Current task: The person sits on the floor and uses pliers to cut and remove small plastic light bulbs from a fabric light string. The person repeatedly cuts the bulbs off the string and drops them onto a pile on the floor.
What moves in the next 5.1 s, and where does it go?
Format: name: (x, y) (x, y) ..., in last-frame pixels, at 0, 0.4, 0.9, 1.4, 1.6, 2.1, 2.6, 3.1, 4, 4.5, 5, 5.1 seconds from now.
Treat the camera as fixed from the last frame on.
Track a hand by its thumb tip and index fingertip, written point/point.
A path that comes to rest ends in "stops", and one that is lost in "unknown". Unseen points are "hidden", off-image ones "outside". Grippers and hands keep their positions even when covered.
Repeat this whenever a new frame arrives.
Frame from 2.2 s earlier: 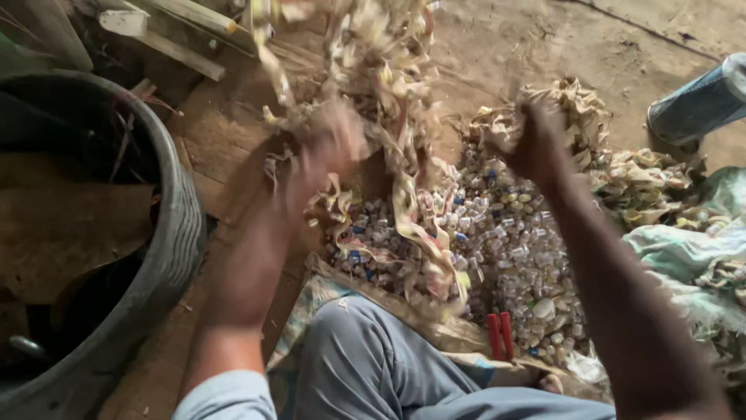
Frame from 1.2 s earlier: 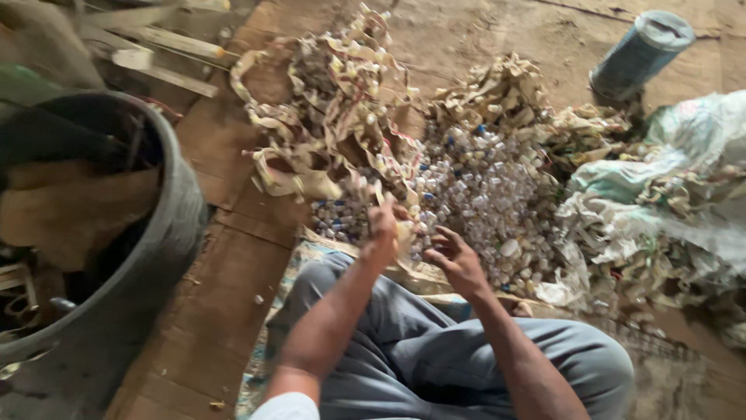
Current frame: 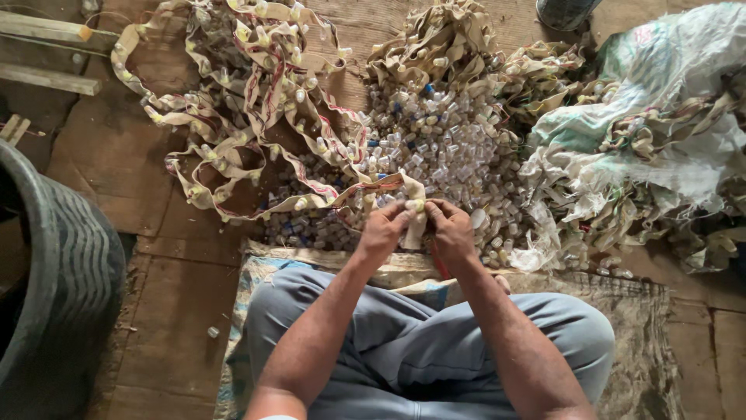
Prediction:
small plastic bulb: (415, 205) (414, 204) (418, 208) (441, 198) hidden hidden hidden hidden hidden hidden hidden hidden
left hand: (408, 209)/(414, 206) (407, 204)/(412, 204) (405, 200)/(410, 207) (403, 198)/(408, 207) (413, 208)/(416, 219) (387, 186)/(399, 190) (404, 200)/(400, 206) (399, 195)/(395, 213) (411, 216)/(419, 225) (397, 200)/(399, 216) (400, 201)/(398, 206) (400, 201)/(398, 207)
right hand: (429, 204)/(420, 204) (427, 203)/(424, 203) (423, 211)/(423, 200) (438, 197)/(441, 186) (429, 199)/(430, 191) (404, 230)/(403, 228) (414, 210)/(407, 208) (416, 216)/(410, 207) (423, 201)/(416, 200) (410, 212)/(410, 206) (416, 212)/(412, 211) (426, 210)/(416, 204)

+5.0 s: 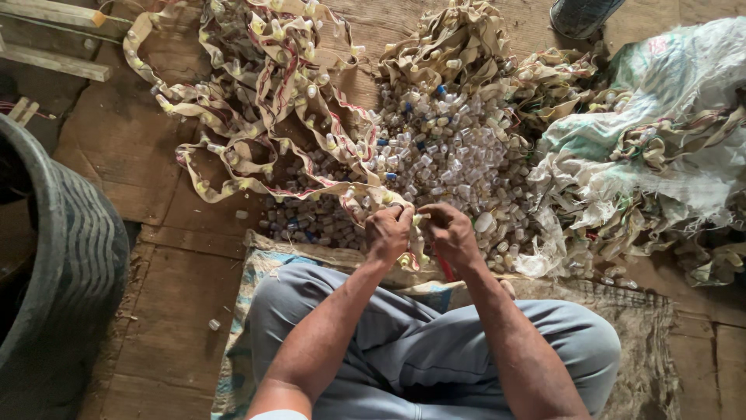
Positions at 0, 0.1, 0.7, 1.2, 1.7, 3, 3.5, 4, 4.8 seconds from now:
small plastic bulb: hidden hidden hidden hidden hidden hidden (425, 212) (466, 198) hidden
left hand: (411, 205)/(408, 211) (411, 206)/(408, 212) (420, 220)/(416, 226) (418, 210)/(424, 223) (411, 206)/(413, 217) (423, 220)/(423, 234) (409, 209)/(409, 228) (403, 208)/(402, 226) (409, 207)/(409, 226)
right hand: (426, 218)/(422, 216) (437, 216)/(427, 210) (429, 212)/(437, 186) (430, 206)/(424, 210) (423, 213)/(421, 211) (438, 206)/(432, 207) (427, 213)/(426, 215) (458, 206)/(460, 186) (480, 51)/(513, 25)

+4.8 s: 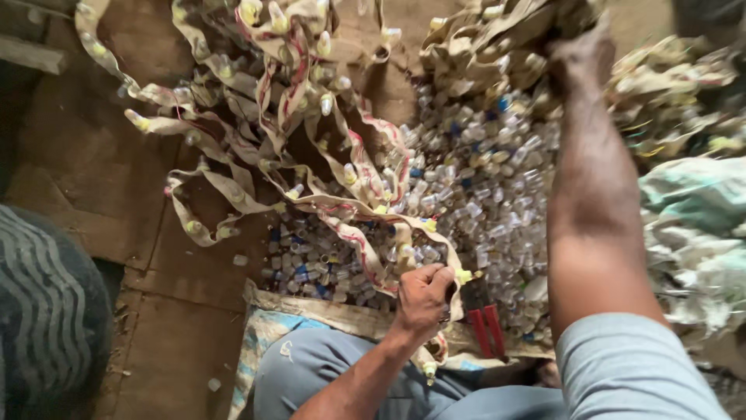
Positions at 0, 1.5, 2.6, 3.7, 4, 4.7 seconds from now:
beige fabric light string: (286, 134) (328, 138) (338, 112) (310, 132) (292, 146) (283, 157)
bundle of tan fabric strips: (507, 37) outside outside outside stops
tangle of thin wires with bulbs: hidden (519, 100) (519, 100) (490, 85) (603, 4) outside
left hand: (450, 271)/(448, 294) (459, 278)/(460, 287) (452, 269)/(455, 280) (437, 263)/(442, 271) (429, 269)/(437, 278) (341, 238)/(338, 221)
right hand: (553, 49)/(604, 18) outside outside (504, 102)/(518, 103) (620, 5)/(633, 14) outside

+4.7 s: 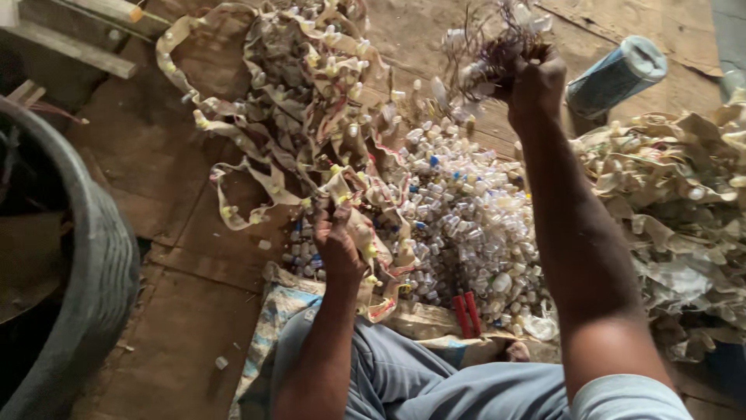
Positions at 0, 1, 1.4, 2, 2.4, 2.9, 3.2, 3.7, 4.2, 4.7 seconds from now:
beige fabric light string: (309, 140) (318, 149) (323, 147) (324, 149) (322, 134) (328, 144) (327, 144) (326, 143) stops
tangle of thin wires with bulbs: (495, 52) (379, 88) stops
left hand: (347, 206)/(343, 196) (435, 249)/(435, 266) (432, 277)/(427, 283) (428, 289)/(421, 288) (391, 224)/(404, 228) (414, 299)/(414, 295) (414, 260)/(411, 274) (400, 238)/(403, 238) (399, 237)/(402, 238) (412, 265)/(411, 266)
right hand: (507, 53)/(510, 48) (465, 247)/(453, 247) (437, 256)/(431, 250) (425, 247)/(416, 244) (397, 278)/(403, 258) (418, 250)/(418, 237) (435, 243)/(428, 244) (412, 265)/(418, 250) (425, 258)/(418, 253) (417, 235)/(422, 220)

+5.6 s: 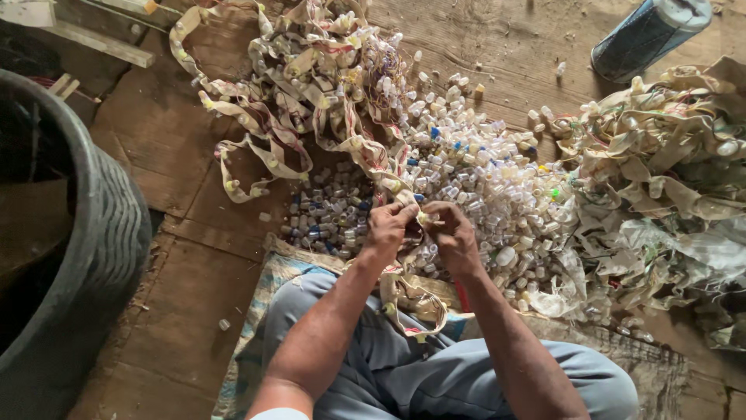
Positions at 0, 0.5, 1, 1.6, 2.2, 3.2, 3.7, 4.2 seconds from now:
beige fabric light string: (324, 114) (330, 117) (323, 118) (324, 118) (330, 113) (348, 119) (344, 120) (338, 118)
small plastic bulb: (430, 218) (460, 203) hidden hidden hidden hidden hidden hidden
left hand: (415, 206)/(420, 210) (414, 207)/(418, 213) (427, 236)/(420, 242) (409, 204)/(415, 210) (428, 235)/(423, 240) (411, 206)/(418, 208) (415, 200)/(418, 202) (411, 199)/(410, 198)
right hand: (429, 225)/(433, 215) (452, 211)/(456, 194) (434, 208)/(429, 208) (428, 217)/(421, 210) (431, 214)/(438, 199) (430, 230)/(420, 217) (424, 213)/(424, 212) (426, 215)/(423, 208)

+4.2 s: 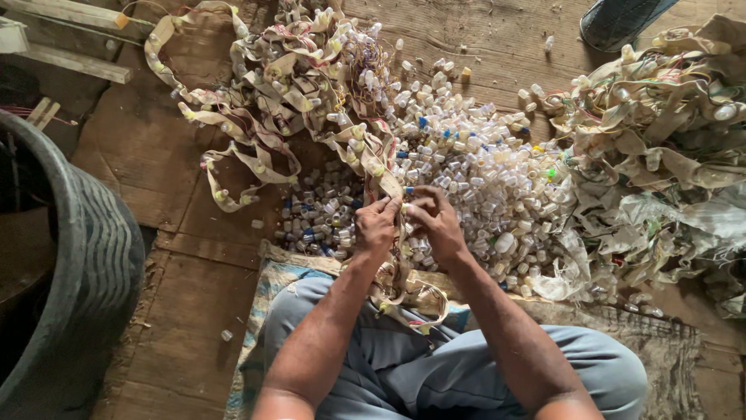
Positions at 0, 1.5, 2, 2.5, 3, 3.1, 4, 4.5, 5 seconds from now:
left hand: (398, 198)/(398, 197) (397, 201)/(404, 208) (399, 200)/(402, 203) (399, 202)/(401, 210) (415, 240)/(409, 250) (413, 222)/(410, 240) (404, 207)/(411, 219) (401, 207)/(407, 220) (435, 269)/(430, 269)
right hand: (416, 213)/(412, 206) (415, 217)/(414, 204) (422, 212)/(418, 206) (449, 202)/(449, 177) (411, 198)/(415, 203) (424, 203)/(422, 210) (421, 216)/(420, 211) (442, 212)/(437, 199) (410, 229)/(423, 202)

